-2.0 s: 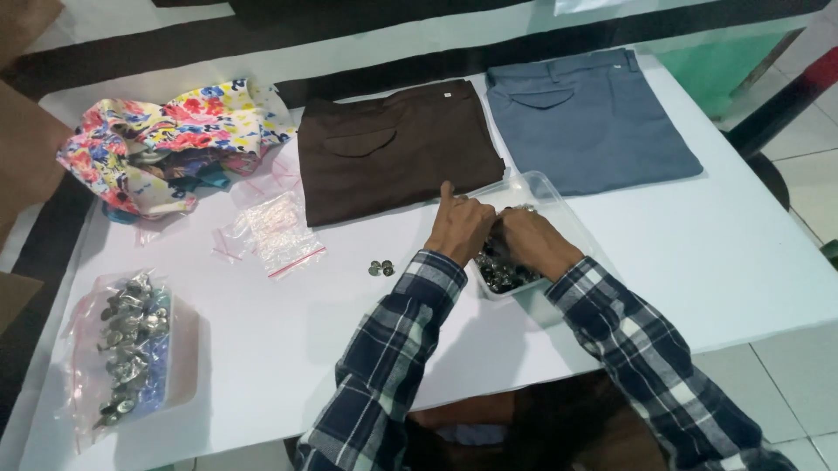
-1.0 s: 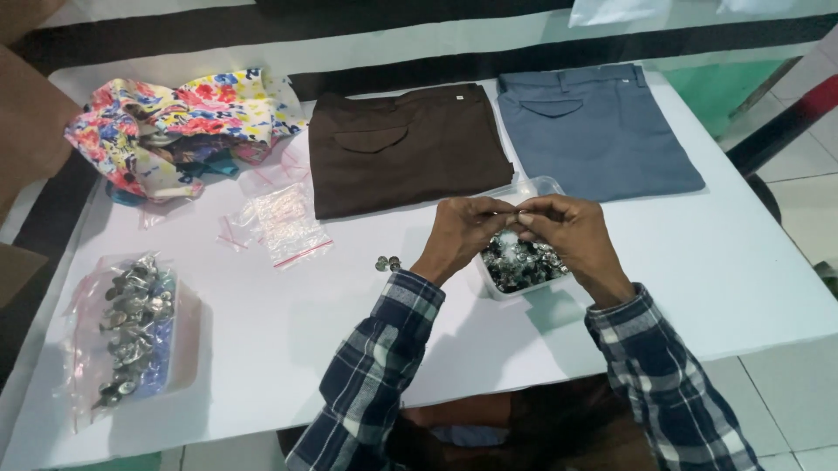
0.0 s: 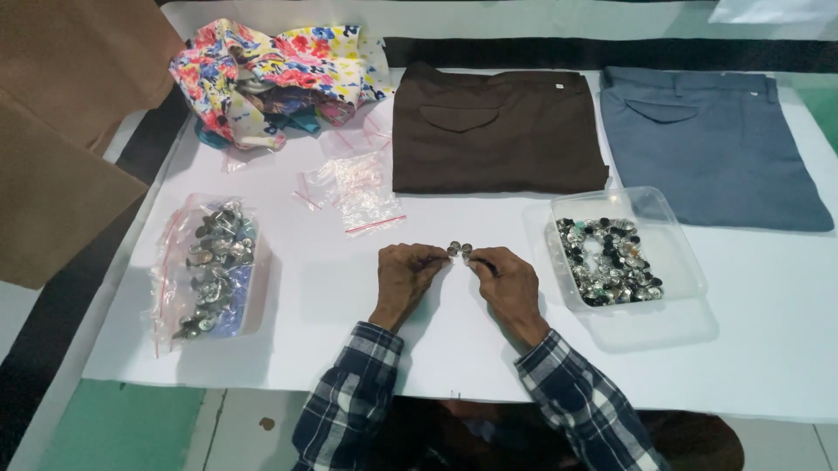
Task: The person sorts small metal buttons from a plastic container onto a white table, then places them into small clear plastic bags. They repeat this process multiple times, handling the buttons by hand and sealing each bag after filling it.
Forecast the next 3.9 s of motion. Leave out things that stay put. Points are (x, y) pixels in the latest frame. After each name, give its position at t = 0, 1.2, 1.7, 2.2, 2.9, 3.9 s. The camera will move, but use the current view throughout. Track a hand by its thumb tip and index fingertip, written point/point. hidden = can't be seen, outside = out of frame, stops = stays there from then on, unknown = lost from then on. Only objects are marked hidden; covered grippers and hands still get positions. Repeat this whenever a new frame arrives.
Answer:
left hand: (440, 259)/(447, 252) (585, 246)/(605, 238) (573, 248)/(583, 243) (578, 248)/(581, 247) (593, 242)/(602, 242) (596, 225)/(599, 220)
right hand: (474, 262)/(472, 255) (596, 276)/(584, 267) (618, 272)/(604, 264) (614, 270)/(612, 265) (607, 248)/(597, 263) (598, 282)/(600, 281)

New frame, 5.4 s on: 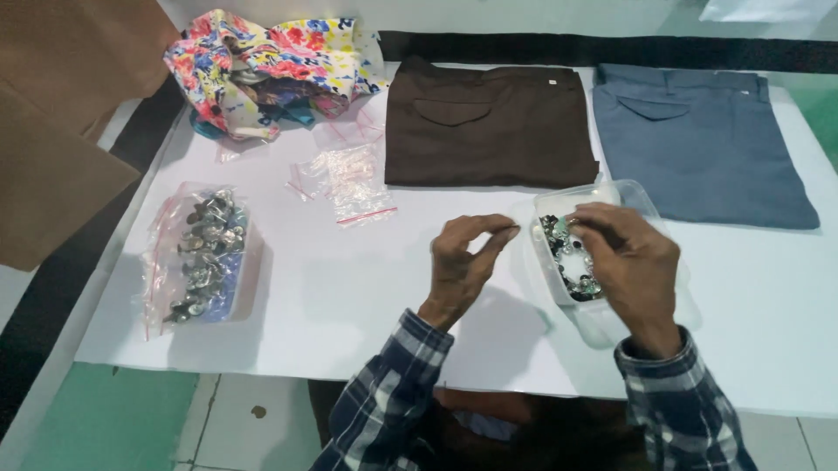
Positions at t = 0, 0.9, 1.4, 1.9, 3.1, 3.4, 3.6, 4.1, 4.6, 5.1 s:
small clear zip bag: hidden hidden hidden hidden hidden hidden hidden (347, 188) (347, 181) (369, 214)
small metal button: (517, 228) (440, 257) (439, 257) (441, 257) stops
small metal button: (571, 221) (457, 258) stops
left hand: (514, 229)/(512, 223) (432, 266)/(431, 251) (432, 262)/(428, 250) (434, 261)/(429, 251) (321, 190)/(313, 184) (310, 192)/(312, 181) (318, 188)/(315, 177) (345, 175)/(342, 176) (342, 174)/(341, 169) (358, 198)/(355, 193)
right hand: (575, 228)/(574, 213) (465, 262)/(466, 245) (464, 264)/(471, 244) (463, 261)/(468, 242) (344, 218)/(334, 202) (337, 215)/(335, 200) (337, 214)/(334, 191) (351, 200)/(344, 166) (348, 185)/(342, 166) (386, 227)/(379, 216)

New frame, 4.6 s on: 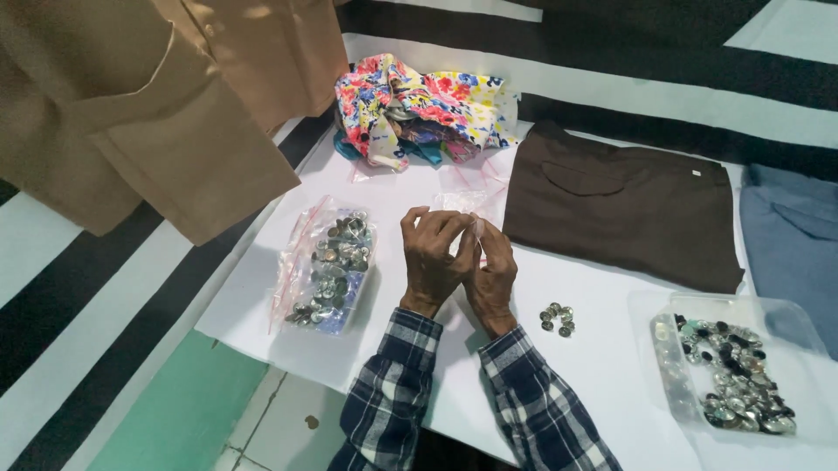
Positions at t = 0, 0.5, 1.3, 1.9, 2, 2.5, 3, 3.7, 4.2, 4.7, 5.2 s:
small clear zip bag: (474, 233) (499, 275) (531, 321) (575, 313) (573, 307) (575, 315) (589, 314) (581, 298) (599, 320) (605, 345) (542, 316)
left hand: (472, 226)/(475, 222) (495, 258)/(492, 252) (540, 311)/(530, 309) (587, 326)/(585, 316) (591, 326)/(585, 320) (564, 319)/(579, 285) (571, 316)/(576, 303) (561, 312)/(569, 293) (609, 349)/(608, 278) (594, 359)/(608, 352) (540, 327)/(533, 317)
right hand: (471, 235)/(471, 217) (513, 292)/(506, 278) (584, 325)/(614, 304) (578, 338)/(583, 316) (583, 338)/(582, 318) (589, 333)/(584, 317) (595, 318)/(618, 288) (600, 322)/(606, 299) (604, 336)/(596, 327) (618, 362)/(602, 355) (586, 337)/(585, 315)

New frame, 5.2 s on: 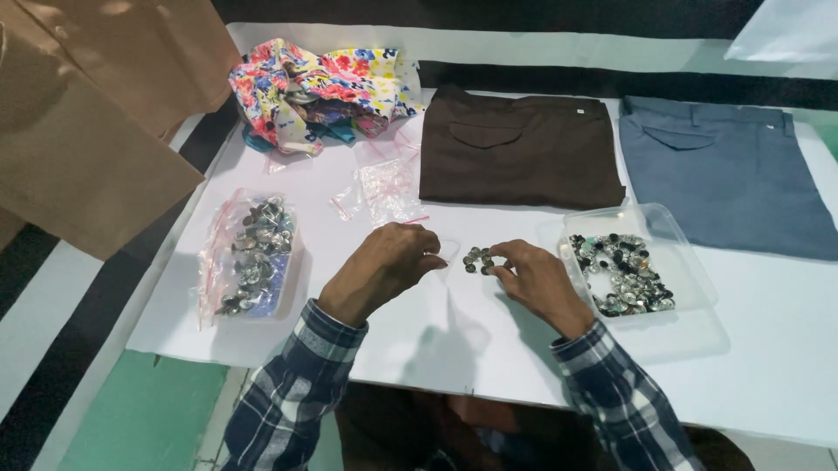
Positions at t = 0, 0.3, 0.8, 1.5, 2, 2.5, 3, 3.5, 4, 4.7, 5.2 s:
left hand: (443, 265)/(437, 258) (430, 266)/(436, 252) (430, 263)/(437, 252) (443, 268)/(444, 261) (433, 266)/(436, 257) (432, 264)/(434, 256) (439, 266)/(443, 253) (442, 263)/(454, 246) (427, 259)/(428, 257) (440, 260)/(440, 251) (429, 261)/(427, 252)
right hand: (494, 269)/(491, 250) (487, 278)/(484, 265) (488, 261)/(484, 245) (473, 252)/(458, 233) (488, 267)/(482, 256) (484, 266)/(480, 259) (492, 261)/(492, 249) (470, 254)/(458, 247) (481, 264)/(467, 253) (462, 253)/(451, 243) (466, 278)/(458, 274)

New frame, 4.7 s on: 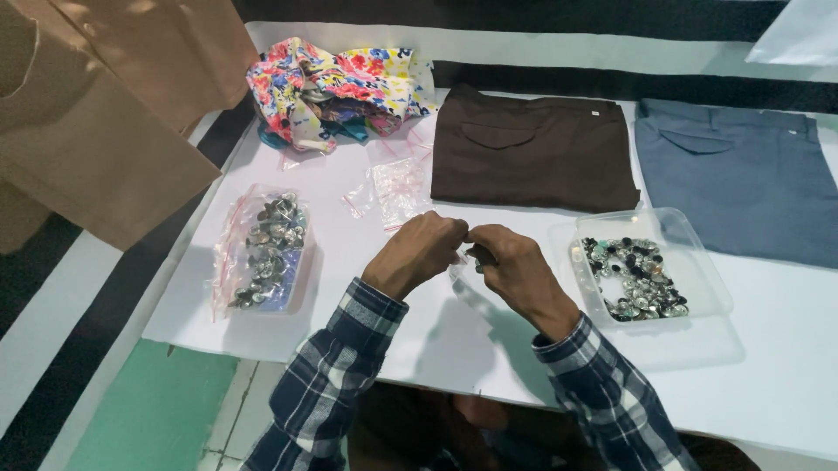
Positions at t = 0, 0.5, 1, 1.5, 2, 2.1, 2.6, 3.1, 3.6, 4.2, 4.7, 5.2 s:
small clear zip bag: (458, 263) (447, 259) (452, 261) (460, 260) (473, 263) (469, 262) (442, 261) (329, 222) (245, 222) stops
small metal button: (479, 268) (473, 259) (466, 248) hidden hidden hidden hidden hidden hidden hidden hidden hidden
left hand: (452, 258)/(452, 249) (442, 258)/(439, 249) (445, 260)/(446, 251) (445, 263)/(447, 256) (466, 272)/(457, 218) (472, 262)/(459, 231) (433, 247)/(435, 243) (303, 203)/(302, 200) (218, 207)/(211, 206) (218, 202)/(214, 201) (219, 204)/(212, 202) (209, 200)/(193, 194)
right hand: (475, 251)/(464, 241) (477, 277)/(469, 272) (472, 250)/(462, 239) (479, 247)/(473, 221) (468, 255)/(466, 254) (463, 258)/(463, 252) (454, 264)/(452, 257) (353, 226)/(357, 213) (261, 225)/(274, 210) (257, 235)/(270, 219) (258, 238)/(271, 224) (273, 230)/(280, 223)

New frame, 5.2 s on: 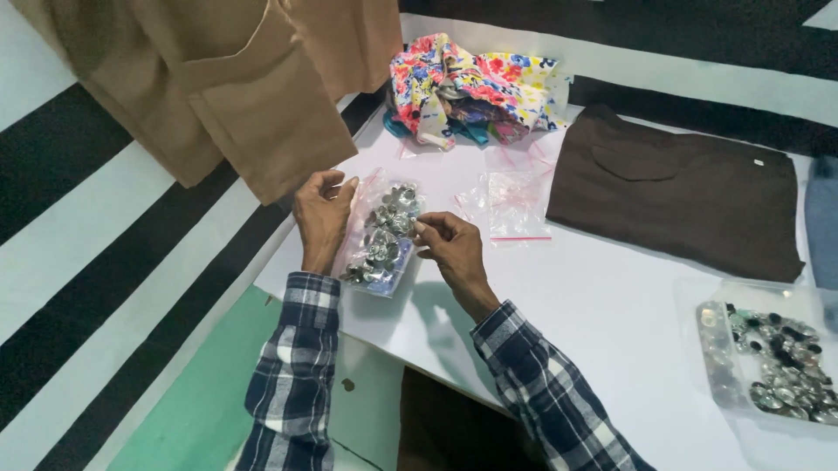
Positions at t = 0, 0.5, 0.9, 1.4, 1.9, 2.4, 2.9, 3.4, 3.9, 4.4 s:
small clear zip bag: (386, 213) (405, 223) stops
left hand: (356, 182)/(343, 174) (466, 215)/(466, 209) (729, 336)/(743, 326) (748, 334)/(750, 336) (760, 344)/(762, 347) (791, 331)/(802, 328) (805, 318)/(822, 312) (807, 308)/(815, 304) (811, 350)/outside (770, 312)/(779, 312)
right hand: (413, 226)/(417, 219) (518, 282)/(511, 280) (779, 333)/(778, 312) (810, 366)/(808, 355) (819, 357)/(800, 340) (795, 398)/(782, 380) (788, 384)/(764, 360) (816, 362)/(793, 338) (819, 332)/(804, 324) (749, 332)/(745, 316)

